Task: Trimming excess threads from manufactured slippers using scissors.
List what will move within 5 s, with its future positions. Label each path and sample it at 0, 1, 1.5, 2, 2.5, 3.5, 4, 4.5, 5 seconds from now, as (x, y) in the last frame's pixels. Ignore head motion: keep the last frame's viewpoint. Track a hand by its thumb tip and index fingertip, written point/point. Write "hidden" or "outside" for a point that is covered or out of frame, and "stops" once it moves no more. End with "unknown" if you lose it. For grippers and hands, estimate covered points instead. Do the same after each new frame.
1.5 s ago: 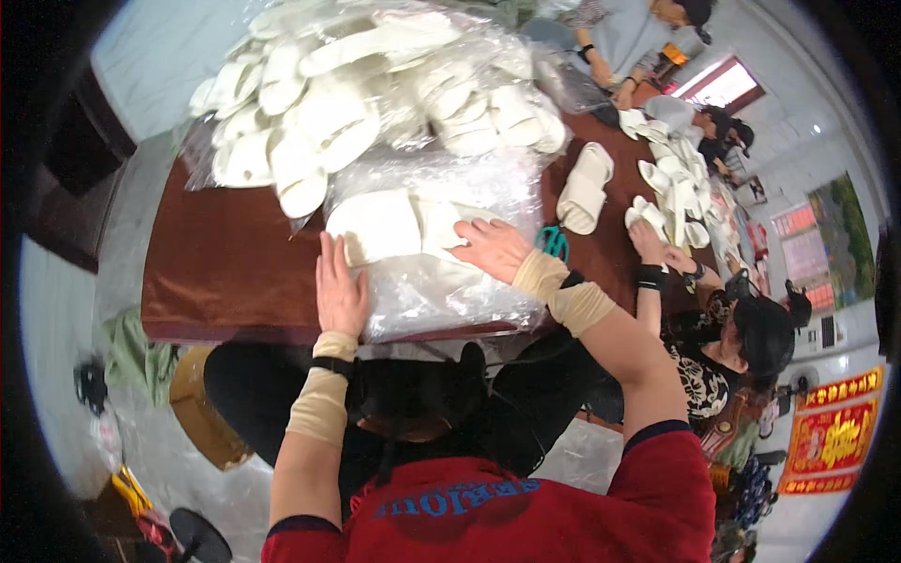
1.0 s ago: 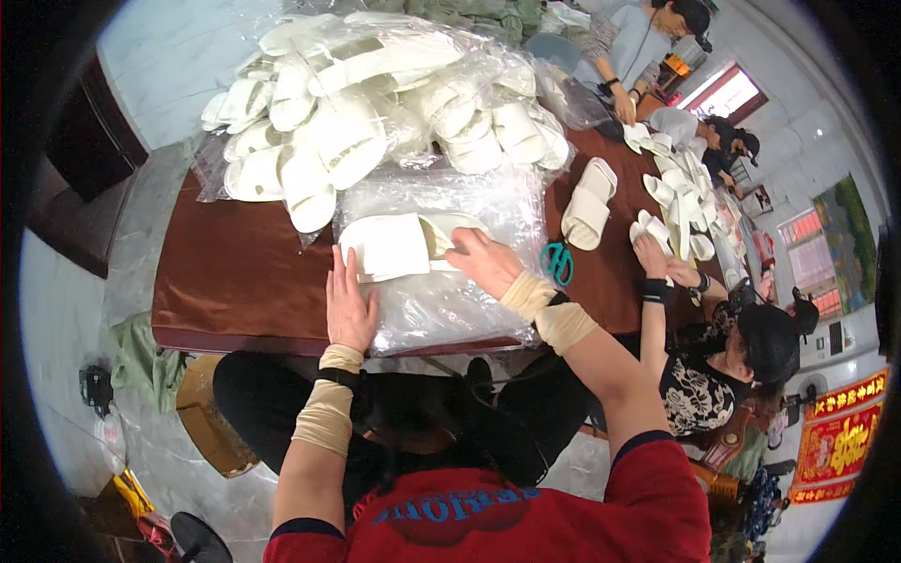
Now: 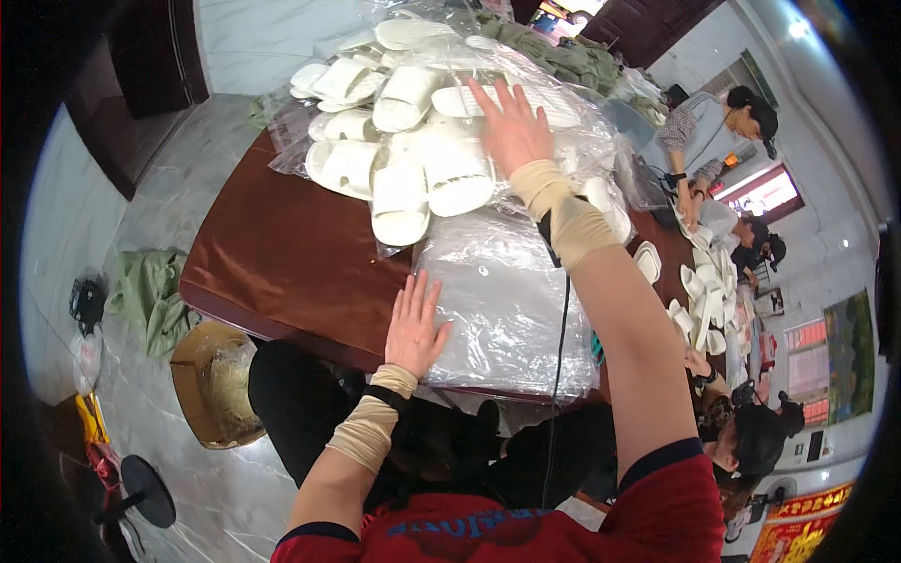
white slipper: hidden (481, 195) (466, 247) (468, 249) (469, 250) (515, 271) (556, 282) (635, 289) (492, 282)
white slipper: (504, 104) (472, 290) (450, 316) (452, 317) (454, 317) (502, 316) (542, 324) (661, 290) (488, 334)
clear plastic bag: (514, 99) (496, 246) (484, 292) (483, 292) (483, 290) (501, 308) (511, 310) stops
left hand: (447, 324)/(437, 281) (438, 327)/(435, 303) (423, 329)/(415, 307) unknown
right hand: (490, 124)/(477, 82) (602, 331)/(601, 319) (567, 311)/(565, 308) (579, 282)/(570, 284) (516, 320)/(517, 299) (563, 316)/(569, 306) (600, 325)/(606, 316) (687, 360)/(693, 351) (545, 327)/(552, 314)

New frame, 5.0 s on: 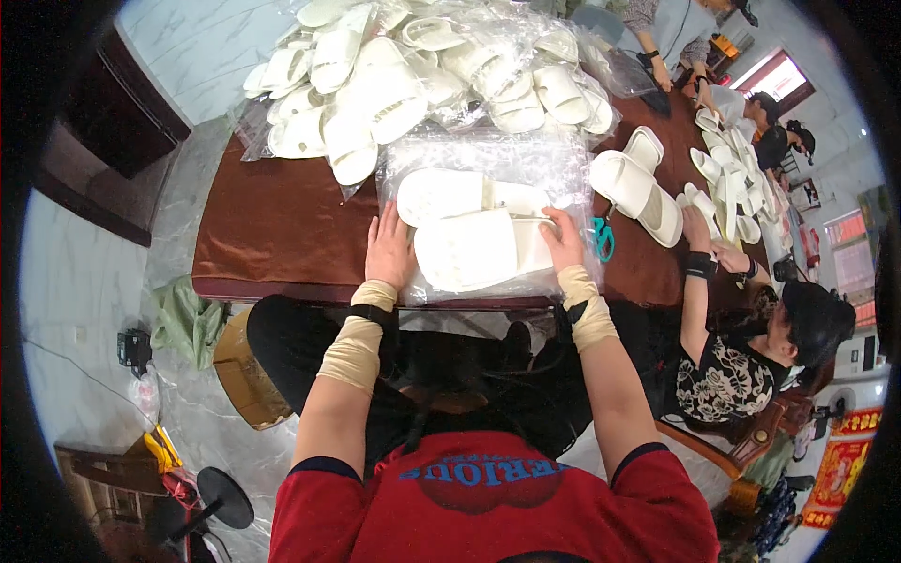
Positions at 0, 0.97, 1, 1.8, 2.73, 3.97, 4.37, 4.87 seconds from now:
teal-handled scissors: (602, 234) hidden hidden (605, 240) (519, 222) (604, 237) (602, 245) (599, 245)
left hand: (412, 236)/(406, 206) (457, 221)/(456, 212) (458, 220)/(456, 212) (455, 219)/(450, 212) (463, 211)/(456, 208) (324, 187)/(326, 178) (195, 286)/(195, 279) (279, 262)/(282, 249)
right hand: (541, 228)/(545, 213) (584, 213)/(587, 206) (596, 211)/(600, 205) (607, 249)/(618, 229) (535, 239)/(533, 205) (597, 239)/(609, 221) (645, 258)/(648, 253) (615, 252)/(614, 230)

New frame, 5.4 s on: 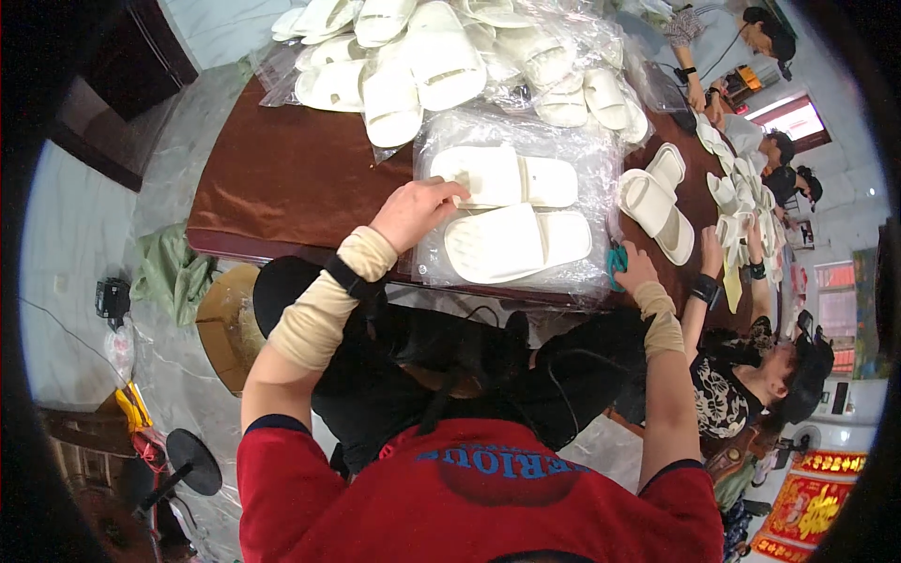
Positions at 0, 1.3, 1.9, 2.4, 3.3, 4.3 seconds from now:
teal-handled scissors: (617, 253) (602, 229) (616, 251) stops
left hand: (456, 210)/(461, 200) (363, 157)/(370, 150) (217, 311)/(212, 302) (265, 255)/(271, 238) (309, 256)/(321, 245) (370, 354)/(378, 346)
right hand: (619, 273)/(625, 242) (599, 248)/(612, 223) (655, 273)/(659, 265) (544, 500)/(539, 492) (695, 260)/(680, 251) (635, 252)/(638, 240)

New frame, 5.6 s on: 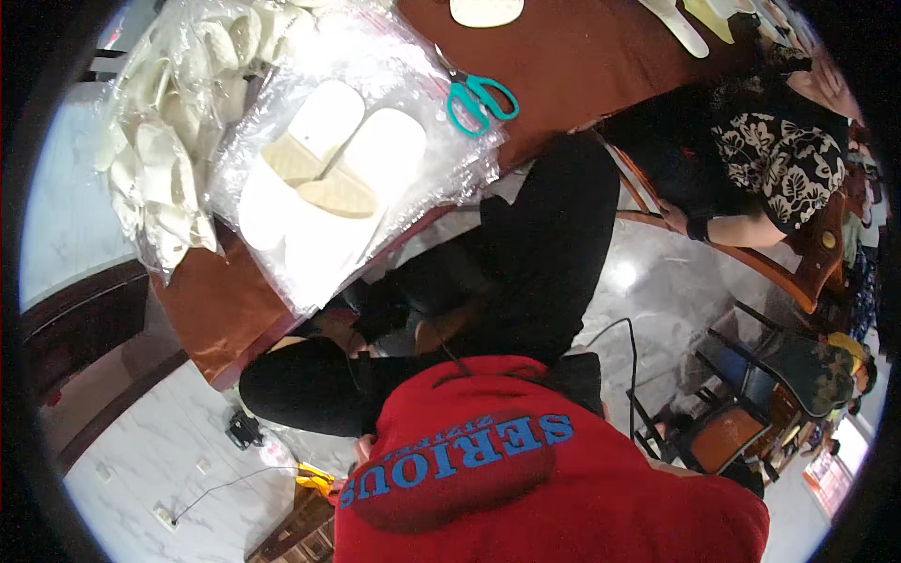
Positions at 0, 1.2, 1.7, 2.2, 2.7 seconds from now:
white slipper: (352, 200) (352, 200) (352, 200) (350, 213) (378, 97)
left hand: (385, 427)/(375, 413) (367, 456)/(366, 442) (287, 269)/(264, 248) (292, 243)/(269, 225) (287, 244)/(260, 228)
right hand: (675, 303)/(673, 297) (689, 351)/(684, 347) (650, 255)/(645, 248) (337, 236)/(343, 200) (414, 116)/(404, 103)

